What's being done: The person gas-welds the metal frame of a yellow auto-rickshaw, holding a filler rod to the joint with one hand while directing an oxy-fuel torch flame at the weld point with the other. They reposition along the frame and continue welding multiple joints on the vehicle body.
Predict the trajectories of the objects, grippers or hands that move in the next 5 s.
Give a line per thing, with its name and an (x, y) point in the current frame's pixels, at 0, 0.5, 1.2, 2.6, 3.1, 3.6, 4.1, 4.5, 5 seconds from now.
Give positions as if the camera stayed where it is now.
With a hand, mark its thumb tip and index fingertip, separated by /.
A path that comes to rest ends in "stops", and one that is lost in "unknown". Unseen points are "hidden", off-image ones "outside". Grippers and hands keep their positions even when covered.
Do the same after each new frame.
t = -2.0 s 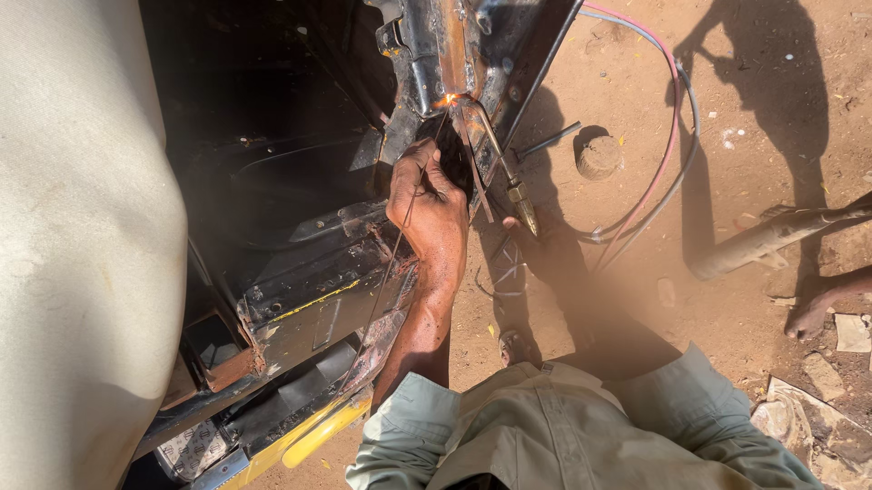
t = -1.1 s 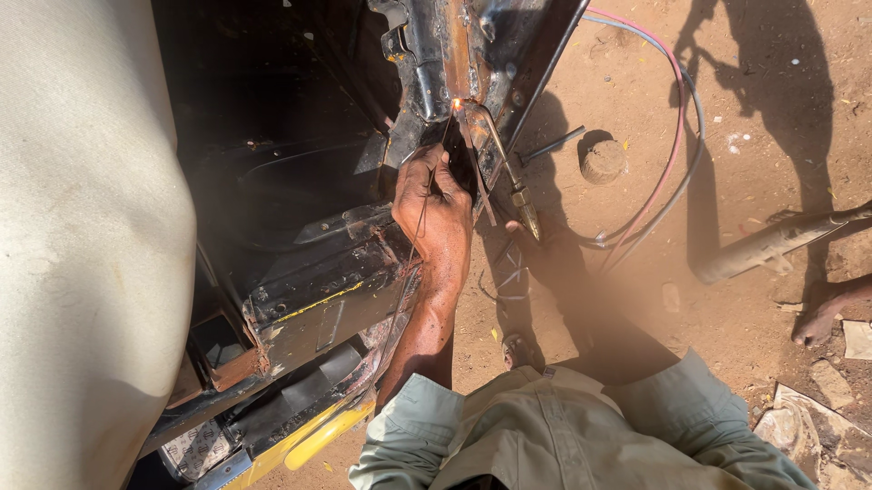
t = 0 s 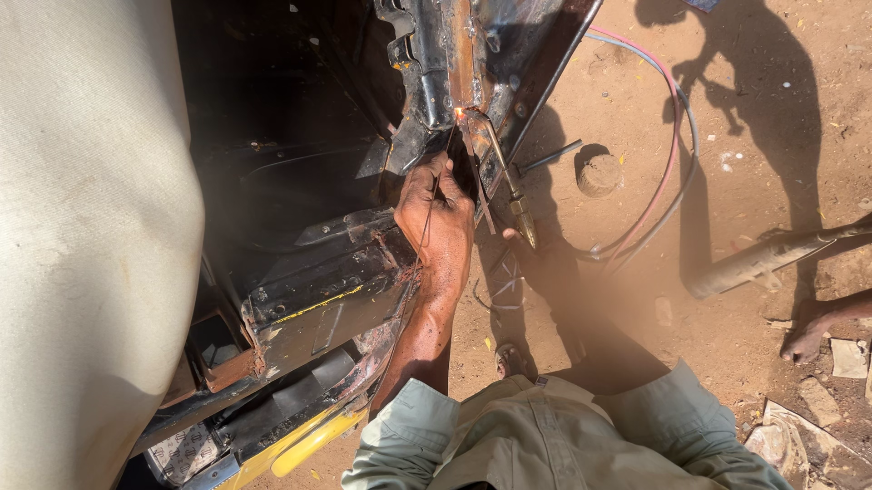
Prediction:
brass gas welding torch: (519, 211) (519, 211) (518, 210) (515, 211) (527, 212) (529, 225) (567, 179) (577, 152) (575, 134)
thin metal filler rod: (425, 227) (429, 225) (430, 225) (377, 225) (382, 224) (363, 214) (358, 226) (369, 222) (371, 221)
left hand: (444, 171)/(443, 158) (446, 170)/(446, 154) (445, 173)/(443, 152) (432, 164)/(416, 167) (436, 163)/(421, 163) (428, 162)/(423, 164) (431, 159)/(429, 159) stops
right hand: (503, 227)/(524, 199) (506, 230)/(527, 188) (500, 227)/(523, 198) (496, 227)/(524, 186) (517, 234)/(536, 201) (532, 272)/(533, 250) (577, 213)/(593, 215) (585, 185)/(617, 193) (590, 168)/(619, 177)

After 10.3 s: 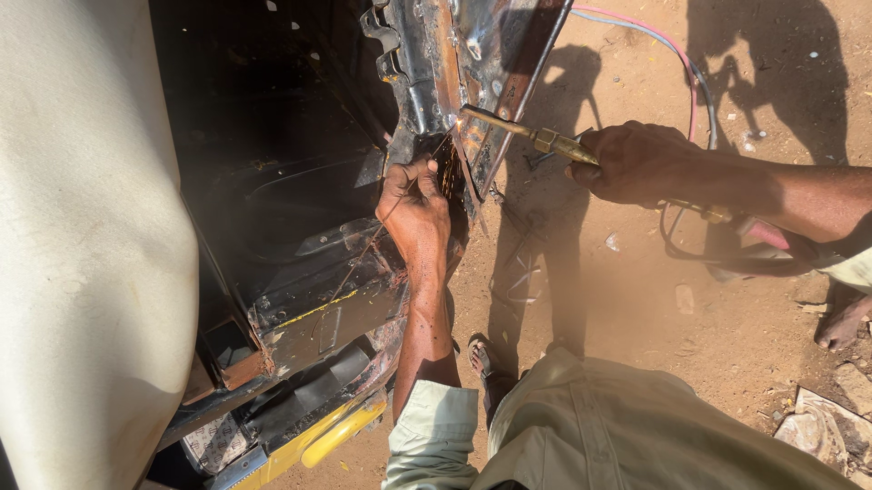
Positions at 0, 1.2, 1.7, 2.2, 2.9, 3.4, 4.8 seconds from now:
thin metal filler rod: (380, 226) (386, 226) (393, 230) (397, 230) (400, 227) stops
right hand: (573, 168)/(596, 175) (572, 176)/(588, 180) (568, 176)/(590, 180) (569, 180)/(587, 182) (568, 182)/(586, 189) (568, 183)/(586, 183) (568, 185)/(577, 178)

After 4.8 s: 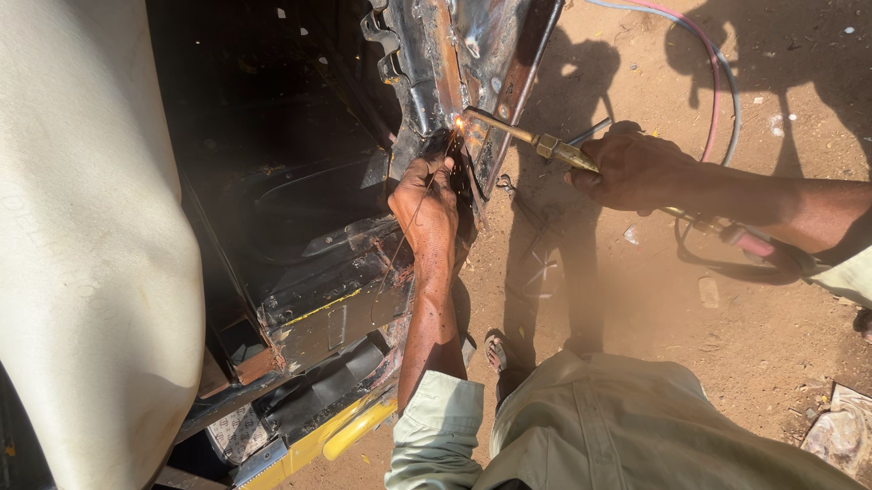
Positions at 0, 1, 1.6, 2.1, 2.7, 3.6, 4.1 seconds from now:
thin metal filler rod: (410, 225) (412, 226) (405, 228) (345, 213) (352, 212) stops
left hand: (445, 159)/(443, 159) (448, 162)/(443, 161) (437, 168)/(433, 168) (408, 160)/(395, 166) (412, 164)/(404, 166) stops

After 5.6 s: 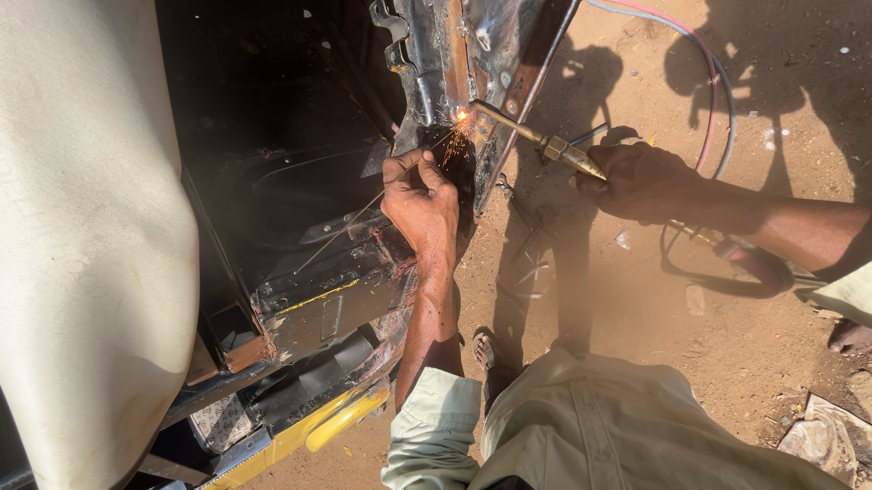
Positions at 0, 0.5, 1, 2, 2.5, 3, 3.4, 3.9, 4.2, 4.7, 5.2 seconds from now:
thin metal filler rod: (372, 203) (377, 213) (382, 213) (381, 212) (382, 216) (387, 214) (391, 215) (390, 212) (390, 213) (394, 212) (398, 213)
right hand: (576, 182)/(596, 180) (571, 185)/(595, 190) (572, 191)/(593, 198) (564, 189)/(579, 190) (559, 191)/(581, 191) (558, 192)/(581, 198) (560, 194)/(579, 199) (560, 196)/(573, 192) stops

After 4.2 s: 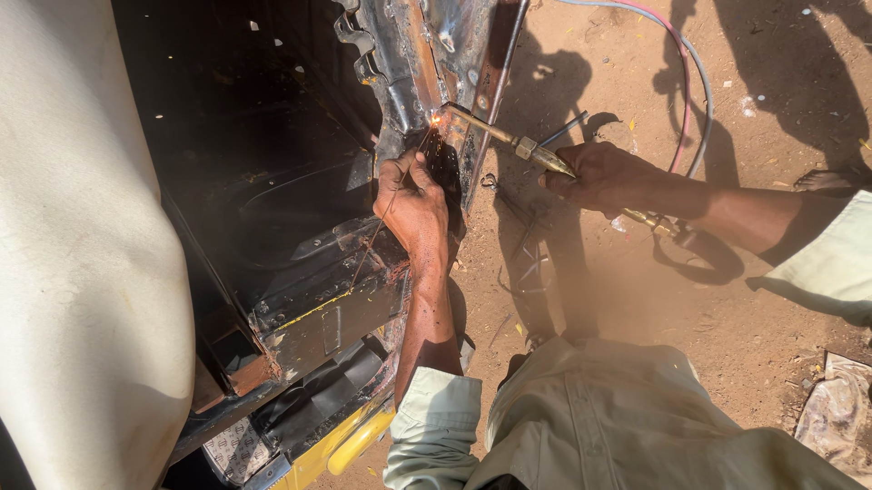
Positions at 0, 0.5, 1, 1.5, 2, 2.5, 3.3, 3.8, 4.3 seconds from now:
brass gas welding torch: (531, 151) (531, 151) (530, 152) (533, 161) (537, 258) (499, 213) (489, 207) stops
thin metal filler rod: (380, 222) (384, 221) (388, 221) (375, 227) (328, 185) (266, 130) (360, 136) (361, 139) (364, 142)
left hand: (417, 159)/(416, 153) (416, 159)/(418, 154) (419, 157)/(421, 159) (403, 160)/(396, 159) unknown
right hand: (543, 182)/(554, 179) (541, 182)/(555, 181) (541, 182)/(553, 179) (543, 193)/(560, 185) (525, 268)/(538, 265) (491, 237)/(502, 233) (479, 243)/(483, 220) (488, 233)/(508, 192) (481, 221)/(502, 192)

